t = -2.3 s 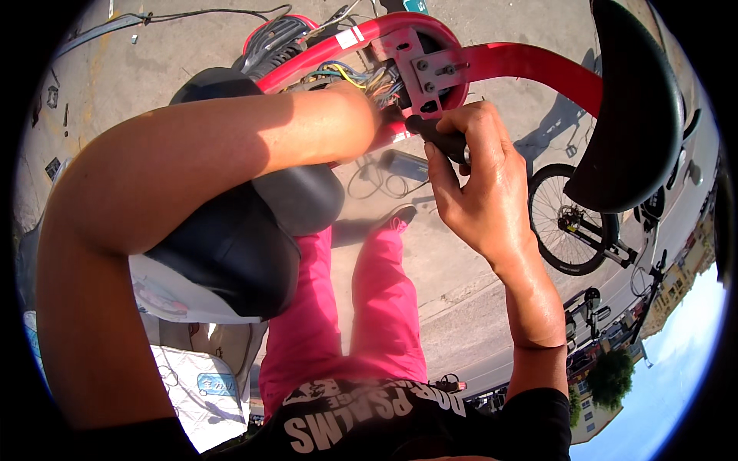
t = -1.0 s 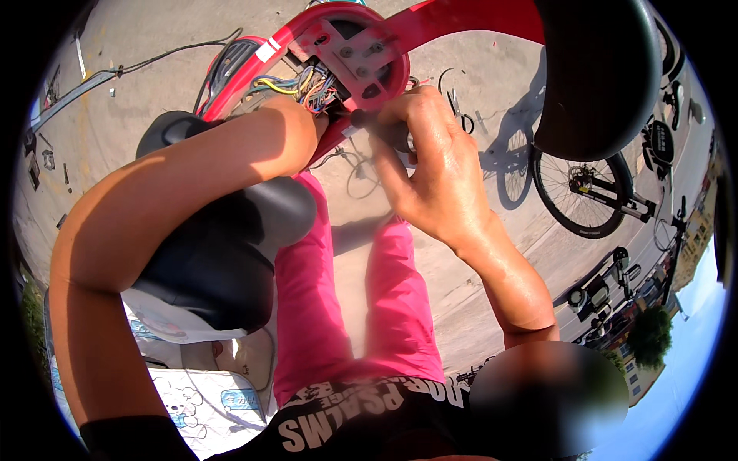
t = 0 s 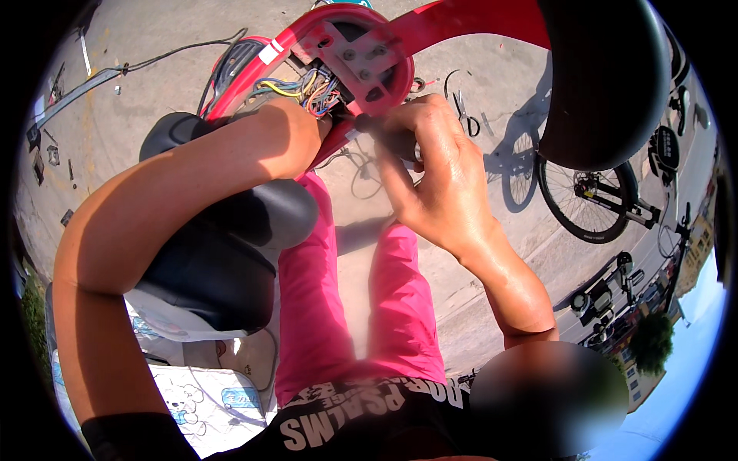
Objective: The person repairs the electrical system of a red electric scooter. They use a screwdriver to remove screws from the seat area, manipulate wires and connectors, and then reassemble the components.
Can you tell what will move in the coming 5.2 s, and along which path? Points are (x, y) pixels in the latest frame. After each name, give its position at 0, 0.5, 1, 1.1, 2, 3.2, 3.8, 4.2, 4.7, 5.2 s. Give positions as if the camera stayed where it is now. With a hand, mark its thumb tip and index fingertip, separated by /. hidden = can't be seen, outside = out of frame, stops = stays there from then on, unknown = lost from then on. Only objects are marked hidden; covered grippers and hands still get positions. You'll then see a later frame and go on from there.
black-handled screwdriver: (378, 128) (377, 133) (369, 128) (368, 126) (368, 129) (369, 129) (372, 138) (373, 146) (403, 153) (438, 135)
left hand: (298, 145)/(316, 119) (309, 140)/(324, 116) (288, 159)/(312, 122) (295, 151)/(318, 119) (298, 149)/(327, 117) (292, 154)/(316, 122) (295, 147)/(325, 118) (307, 146)/(315, 124) (294, 155)/(321, 122) (318, 130)/(331, 125)
right hand: (386, 153)/(396, 130) (399, 160)/(411, 135) (393, 152)/(397, 128) (387, 149)/(393, 126) (389, 154)/(392, 131) (386, 154)/(389, 132) (391, 166)/(398, 142) (396, 179)/(401, 155) (450, 214)/(488, 197) (492, 203)/(542, 192)

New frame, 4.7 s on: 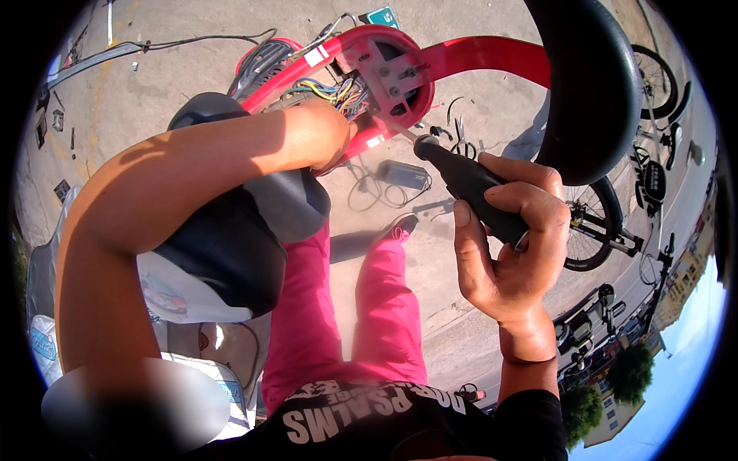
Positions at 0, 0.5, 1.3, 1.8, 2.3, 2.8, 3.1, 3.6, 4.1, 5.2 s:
black-handled screwdriver: (436, 154) (466, 143) (475, 195) (413, 228) (392, 233) (395, 230) (384, 238) (315, 236) (323, 192) (329, 221)
left hand: (314, 154)/(340, 128) (345, 133)/(353, 131) (357, 113)/(356, 121) (353, 131)/(346, 135) (341, 106)/(338, 113) (330, 101)/(329, 100) (348, 109)/(338, 105) (284, 17)/(275, 21) (296, 42)/(296, 49) (301, 41)/(296, 44)
right hand: (465, 207)/(498, 190) (499, 198)/(537, 186) (520, 228)/(552, 218) (443, 222)/(447, 218) (408, 221)/(410, 214) (412, 213)/(412, 211) (397, 220)/(397, 215) (309, 143)/(327, 122) (330, 111)/(319, 122) (316, 131)/(330, 129)

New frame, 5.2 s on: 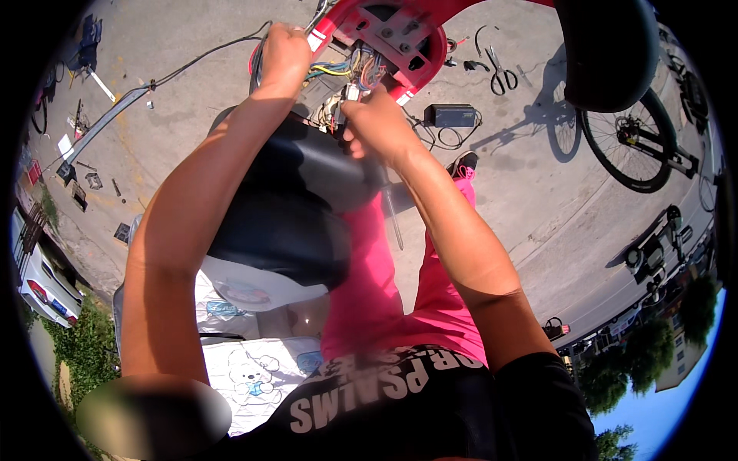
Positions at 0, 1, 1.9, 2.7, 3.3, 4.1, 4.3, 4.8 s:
black-handled screwdriver: (383, 184) (397, 181) (362, 177) (377, 165) (429, 208) (400, 170) (408, 158) (398, 153)
left hand: (297, 26)/(294, 30) (314, 19)/(306, 29) (320, 23)/(311, 22) (298, 21)/(295, 26) (329, 21)/(321, 30) (329, 16)/(323, 20) (368, 38)/(364, 37) (376, 86)/(374, 91)
right hand: (344, 105)/(358, 97) (351, 104)/(370, 94) (353, 88)/(354, 91) (371, 72)/(369, 78) (415, 147)/(410, 147) (411, 108)/(404, 98) (410, 110)/(400, 100) (394, 120)/(382, 102)

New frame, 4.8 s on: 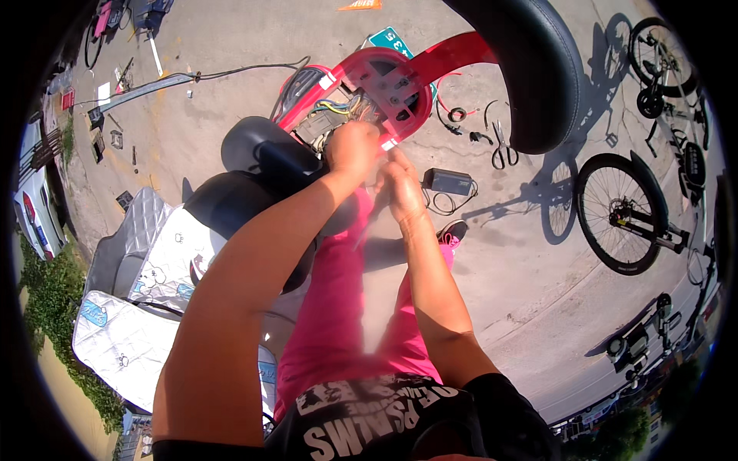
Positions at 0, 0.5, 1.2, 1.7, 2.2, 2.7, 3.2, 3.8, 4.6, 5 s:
black-handled screwdriver: (382, 194) (395, 191) (415, 188) (416, 187) (411, 187) hidden hidden hidden hidden (418, 145)
left hand: (376, 132)/(374, 136) (366, 127)/(370, 125) (388, 184)/(392, 178) (393, 179)/(394, 173) (383, 176)/(386, 168) (378, 140)/(378, 136) (368, 135)/(371, 136) (369, 155)/(375, 155) (381, 133)/(383, 134) (375, 136)/(381, 138)
right hand: (384, 164)/(379, 147) (384, 153)/(386, 133) (413, 151)/(411, 156) (410, 143)/(414, 153) (409, 144)/(409, 148) (392, 148)/(393, 145) (397, 149)/(405, 137) (429, 140)/(432, 117) (434, 132)/(428, 115) (446, 168)/(462, 152)

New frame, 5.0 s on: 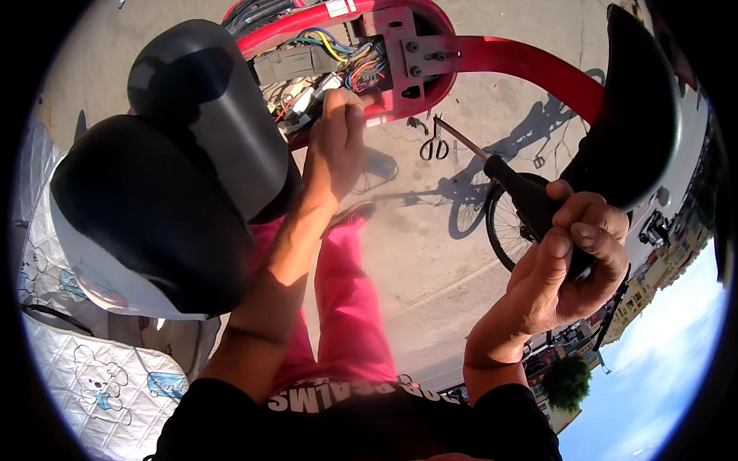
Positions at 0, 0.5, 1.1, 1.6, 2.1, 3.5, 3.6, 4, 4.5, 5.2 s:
black-handled screwdriver: (503, 173) (476, 125) (446, 121) (432, 136) (446, 133) (420, 194) (420, 188) (429, 176) (426, 208) (404, 208)
left hand: (353, 103)/(357, 107) (350, 107)/(353, 107) (373, 101)/(376, 109) (372, 98)/(377, 103) (369, 112)/(366, 109) (370, 126)/(372, 113) (368, 128)/(368, 114) (364, 135)/(362, 124) (363, 127)/(362, 113) (334, 116)/(352, 98)
right hand: (546, 228)/(575, 222) (499, 131)/(515, 123) (462, 162)/(468, 139) (447, 168)/(433, 157) (478, 160)/(455, 139) (410, 224)/(432, 200) (409, 219)/(429, 193) (421, 206)/(437, 171) (414, 240)/(432, 216) (398, 238)/(409, 214)

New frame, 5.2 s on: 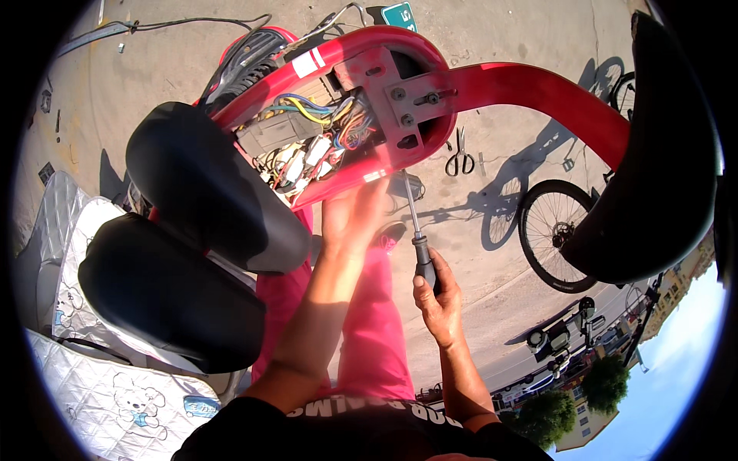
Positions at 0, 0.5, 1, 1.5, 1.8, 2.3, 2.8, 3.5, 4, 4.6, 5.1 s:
black-handled screwdriver: (421, 247) (410, 242) (407, 242) (393, 225) (384, 215) (384, 213) (388, 177) (384, 209) (391, 129) (397, 111) (380, 147)
left hand: (340, 162)/(356, 140) (330, 160)/(349, 139) (339, 158)/(348, 141) (325, 134)/(334, 117) (313, 128)/(323, 113) (320, 143)/(338, 127) (318, 144)/(331, 123) (313, 140)/(324, 123) (313, 146)/(329, 124) (322, 167)/(334, 158) (336, 167)/(351, 137)
right hand: (414, 279)/(427, 251) (408, 271)/(414, 246) (407, 272)/(411, 248) (394, 253)/(399, 231) (385, 238)/(390, 215) (381, 238)/(391, 214) (381, 204)/(380, 189) (384, 233)/(392, 213) (360, 138)/(361, 135) (350, 135)/(366, 131) (374, 160)/(371, 151)

